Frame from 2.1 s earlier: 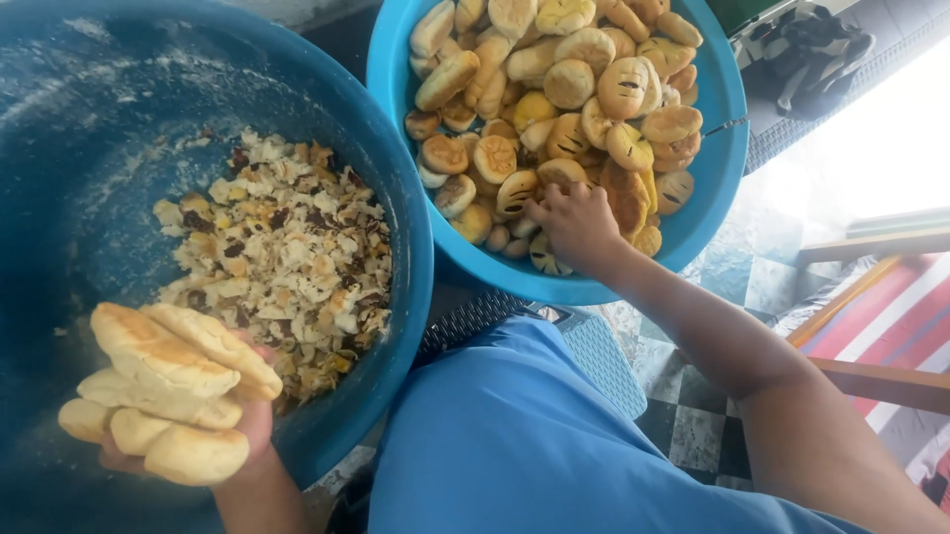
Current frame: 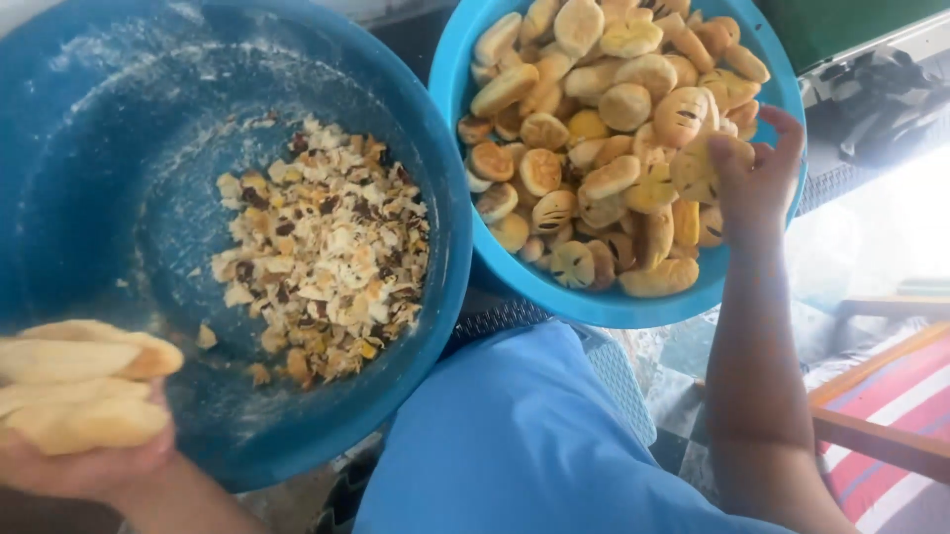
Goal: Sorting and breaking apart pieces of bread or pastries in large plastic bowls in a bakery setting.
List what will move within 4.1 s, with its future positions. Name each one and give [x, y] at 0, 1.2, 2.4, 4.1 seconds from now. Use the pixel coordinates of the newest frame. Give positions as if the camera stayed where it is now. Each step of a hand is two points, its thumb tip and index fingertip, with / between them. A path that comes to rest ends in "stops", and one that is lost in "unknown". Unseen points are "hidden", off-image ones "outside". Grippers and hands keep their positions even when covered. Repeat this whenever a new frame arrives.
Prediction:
bunch of pale oblong bread rolls: hidden [111, 377] [99, 369] [129, 349]
round yellow scored bun: [704, 166] [638, 198] stops
right hand: [718, 140]/[745, 115] [617, 135]/[617, 105] [539, 255]/[543, 255] [768, 18]/[770, 19]

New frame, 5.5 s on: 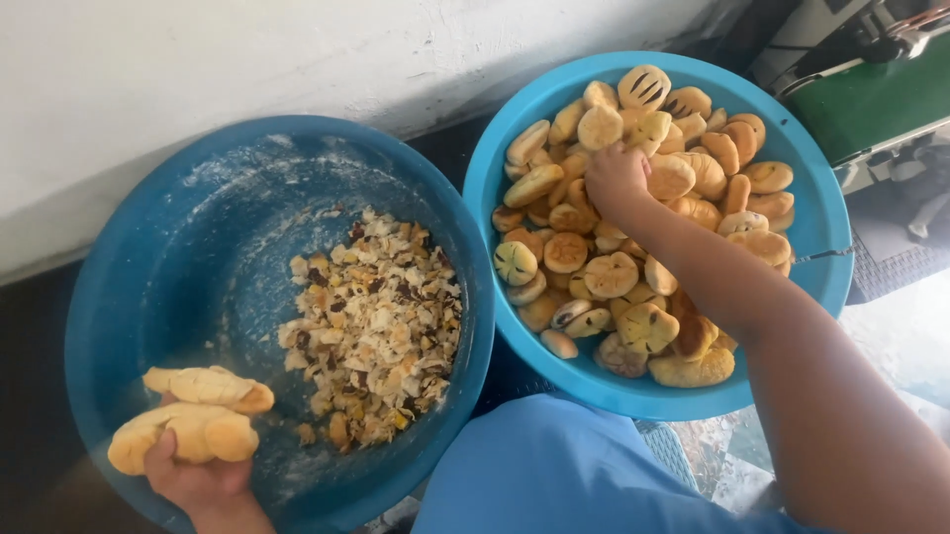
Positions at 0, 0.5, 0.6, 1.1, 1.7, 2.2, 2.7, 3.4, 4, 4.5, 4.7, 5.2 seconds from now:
bunch of pale oblong bread rolls: [193, 418] [190, 422] [185, 429] [194, 418] [210, 406] [255, 367] [229, 275] stops
handful of small golden rolls: hidden hidden hidden [612, 116] [294, 216] [272, 241] stops
left hand: [152, 435]/[175, 382] [159, 440]/[167, 398] [153, 449]/[157, 408] [163, 436]/[161, 411] [213, 411]/[174, 409] [277, 368]/[221, 355] [313, 293]/[296, 278] [301, 393]/[298, 390] [316, 399]/[318, 394] stops
right hand: [612, 193]/[607, 173] [584, 194]/[561, 160] [589, 199]/[590, 186] [611, 163]/[629, 123] [294, 254]/[268, 210] [382, 174]/[364, 154] [608, 143]/[593, 118] [568, 233]/[578, 207] [599, 175]/[571, 146] [584, 153]/[578, 131] [580, 169]/[591, 132] [566, 160]/[586, 144]

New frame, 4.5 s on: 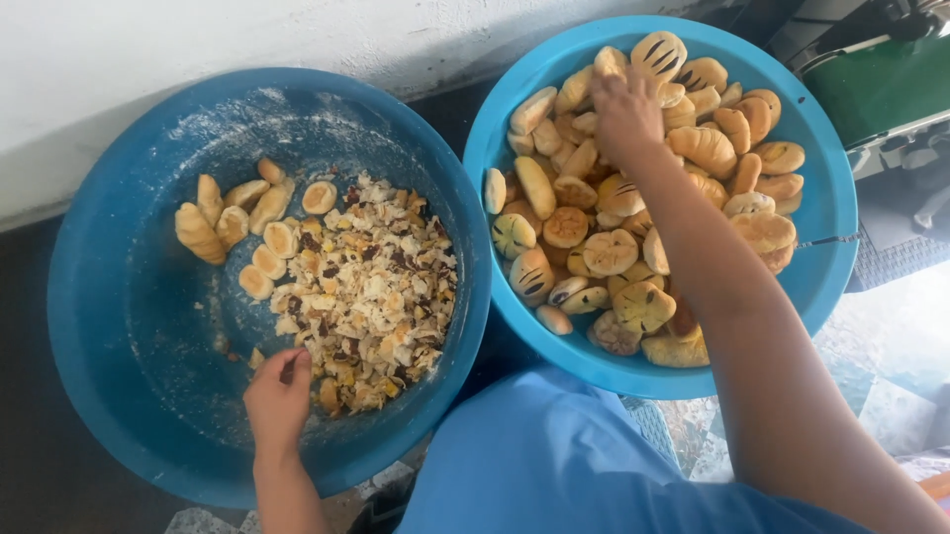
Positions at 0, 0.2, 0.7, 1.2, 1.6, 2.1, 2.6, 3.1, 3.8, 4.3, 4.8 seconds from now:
pair of long pale rolls: [651, 102] [652, 102] [654, 104] [696, 124] [582, 224] [401, 287] [217, 304] [225, 322] stops
oblong golden roll: hidden hidden hidden hidden hidden hidden hidden [656, 136] [517, 202] [181, 285] [197, 284]
left hand: [304, 356]/[306, 355] [300, 361]/[304, 357] [303, 360]/[306, 358] [348, 329]/[348, 318] [448, 313]/[449, 302] [435, 310]/[383, 248] [239, 325]/[174, 293] [286, 320]/[265, 298] [352, 334]/[331, 291] [227, 319]/[190, 307] [295, 335]/[284, 332]
right hand: [595, 121]/[590, 97] [589, 139]/[603, 100] [575, 128]/[597, 112] [725, 85]/[724, 92] [584, 228]/[582, 213] [508, 232]/[506, 195] [661, 128]/[680, 94] [636, 162]/[622, 129] [471, 176]/[477, 168] [515, 246]/[504, 217] [659, 182]/[658, 161]

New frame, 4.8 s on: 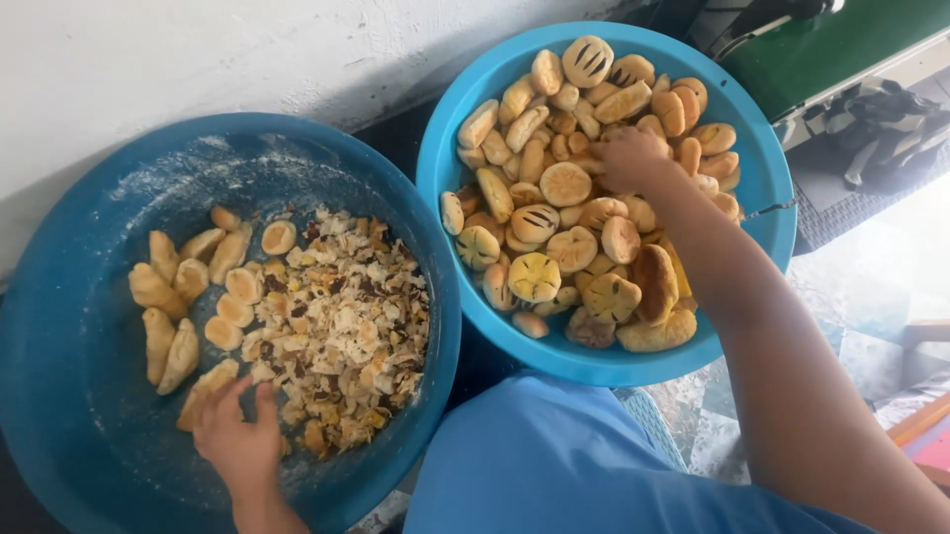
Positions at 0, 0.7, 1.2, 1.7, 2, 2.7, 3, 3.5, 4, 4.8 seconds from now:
pair of golden oval rolls: hidden hidden hidden [610, 114] [612, 103] [476, 132] [405, 299] [176, 337] stops
left hand: [263, 380]/[253, 379] [255, 379]/[254, 382] [304, 359]/[301, 350] [332, 350]/[333, 342] [323, 347]/[324, 343] [387, 344]/[347, 308] [405, 362]/[341, 292] [152, 392]/[70, 414] [244, 357]/[240, 348] [203, 374]/[115, 369]
right hand: [601, 175]/[597, 156] [672, 177]/[657, 126] [631, 121]/[625, 101] [597, 135]/[605, 116] [584, 128]/[608, 106] [451, 175]/[471, 119] [456, 277]/[435, 241] [630, 203]/[626, 186] unknown

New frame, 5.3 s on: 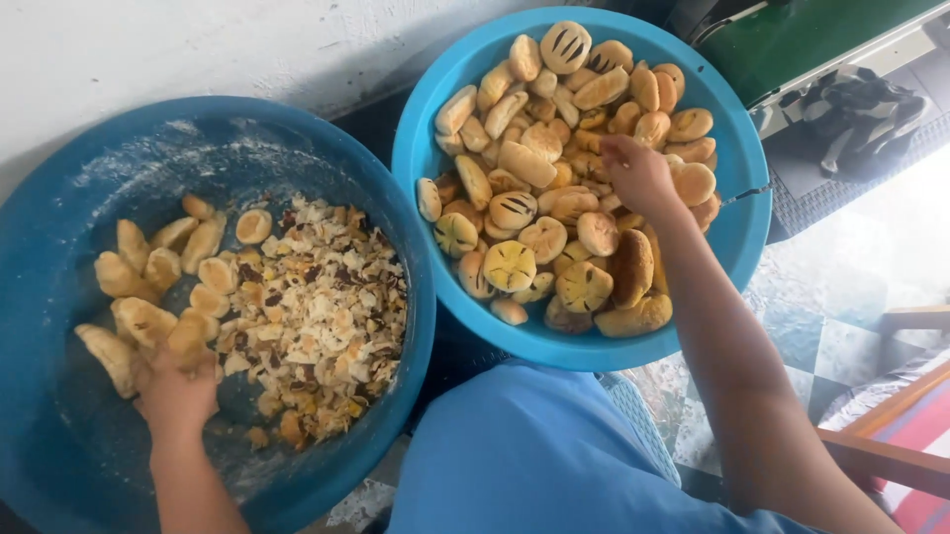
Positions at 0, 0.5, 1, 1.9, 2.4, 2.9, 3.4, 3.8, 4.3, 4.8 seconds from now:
left hand: [208, 350]/[163, 328] [235, 361]/[220, 360] [242, 353]/[233, 355] [250, 361]/[245, 363] [272, 354]/[270, 358] [267, 362]/[265, 368] [269, 359]/[269, 366] [267, 356]/[265, 366] [270, 360]/[265, 370] [276, 360]/[273, 362]
right hand: [607, 161]/[600, 145] [558, 219]/[556, 193] [606, 150]/[619, 130] [614, 180]/[613, 151] [665, 194]/[665, 197] [652, 133]/[667, 126] [655, 133]/[652, 132] [584, 155]/[602, 130] [647, 178]/[642, 152] [678, 259]/[684, 235]

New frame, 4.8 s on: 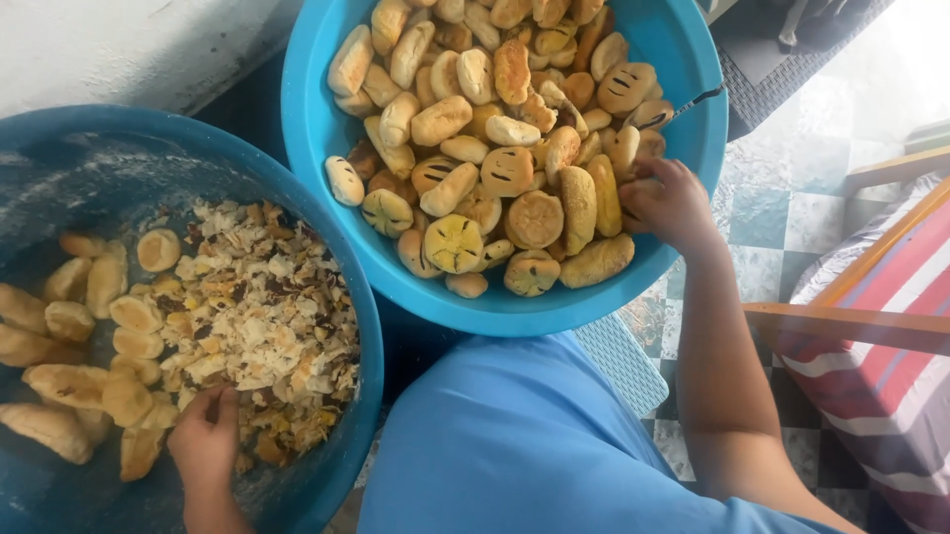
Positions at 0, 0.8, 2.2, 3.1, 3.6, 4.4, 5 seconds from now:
long yellow pastry: [604, 194] [581, 193] [593, 173] [224, 441] [227, 459] [170, 446] [184, 434]
left hand: [227, 389]/[228, 389] [234, 391]/[233, 389] [225, 393]/[228, 387] [281, 420]/[243, 404] [297, 458]/[278, 406] [251, 403]/[225, 393] [264, 390]/[238, 389]
right hand: [629, 190]/[633, 159] [545, 225]/[575, 160] [600, 160]/[649, 134] [216, 457]/[234, 383] [212, 403]/[263, 423] [232, 396]/[232, 418] [233, 380]/[201, 378]

